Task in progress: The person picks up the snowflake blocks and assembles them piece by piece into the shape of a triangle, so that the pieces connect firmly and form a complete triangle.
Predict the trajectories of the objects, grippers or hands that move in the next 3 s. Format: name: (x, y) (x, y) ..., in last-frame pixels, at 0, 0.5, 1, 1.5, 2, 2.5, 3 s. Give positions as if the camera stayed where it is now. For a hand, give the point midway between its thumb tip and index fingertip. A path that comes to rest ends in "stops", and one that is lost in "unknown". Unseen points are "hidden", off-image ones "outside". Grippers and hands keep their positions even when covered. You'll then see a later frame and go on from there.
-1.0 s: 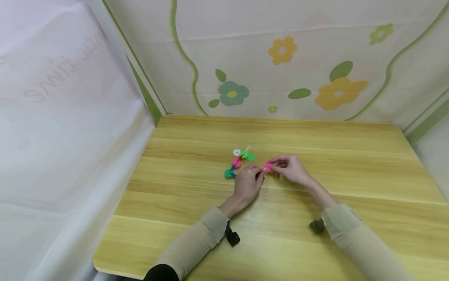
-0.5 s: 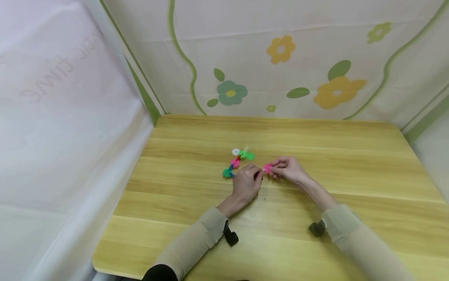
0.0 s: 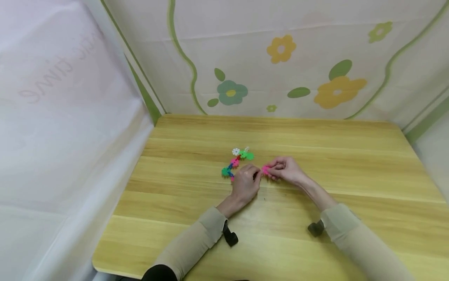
light green snowflake block: (250, 157) (250, 157) (250, 157) (249, 156) (254, 158) (266, 158) (270, 167)
right hand: (269, 170) (267, 170) (268, 158) (250, 157) (252, 159) (264, 160) (269, 165)

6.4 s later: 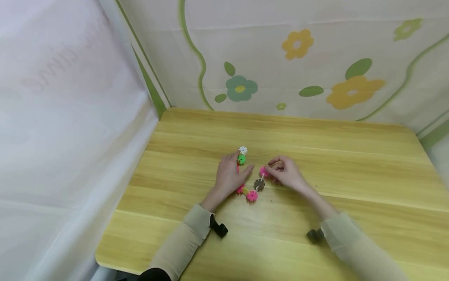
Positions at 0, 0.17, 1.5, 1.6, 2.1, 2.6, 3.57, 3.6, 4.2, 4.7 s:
multicolored snowflake block chain: (242, 190) (248, 194) (247, 195) (248, 196) (245, 195) (237, 193) (231, 193) stops
pink snowflake block: (265, 172) (262, 170) (252, 169) (253, 169) (253, 169) (253, 171) stops
white snowflake block: (243, 150) (243, 150) (243, 152) (247, 154) (254, 154) (253, 154) (252, 154) (252, 154) (252, 157) (248, 157)
right hand: (268, 167) (265, 169) (245, 151) (248, 152) (257, 153) (255, 152) (254, 153) (254, 153) (254, 154) (250, 156)

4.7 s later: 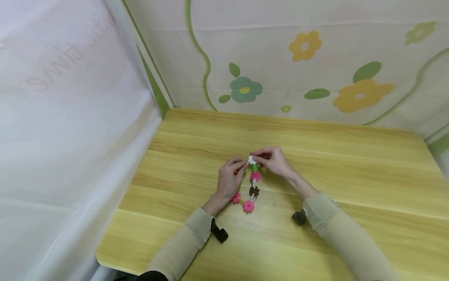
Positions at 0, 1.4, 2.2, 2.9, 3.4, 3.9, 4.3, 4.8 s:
multicolored snowflake block chain: (236, 198) (236, 198) (235, 200) (231, 201) (229, 202) stops
pink snowflake block: (255, 176) (261, 173) (259, 175) (260, 177) (261, 177) (263, 176) (266, 174) (261, 176)
right hand: (253, 158) (263, 170) (259, 173) (260, 174) (260, 174) (260, 173) (263, 171) (259, 173)

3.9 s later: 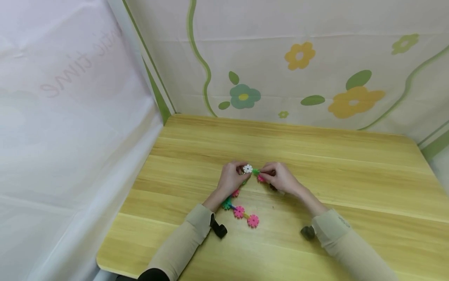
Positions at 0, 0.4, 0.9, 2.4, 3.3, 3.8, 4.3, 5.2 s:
multicolored snowflake block chain: (228, 205) (227, 205) (227, 204) (226, 203) (235, 205) (247, 214) (253, 216) (259, 218)
pink snowflake block: (262, 179) (264, 177) (259, 179) (249, 167) hidden hidden hidden hidden
light green snowflake block: (255, 172) (258, 170) (254, 172) (243, 166) hidden hidden hidden hidden
white snowflake block: (248, 169) (248, 169) (247, 168) (236, 164) (230, 165) hidden hidden hidden
left hand: (250, 170) (251, 170) (250, 169) (239, 163) (265, 173) (265, 179) (267, 185) (265, 185)
right hand: (259, 176) (262, 174) (258, 175) (260, 221) (264, 199) (268, 192) (270, 190) (273, 189)

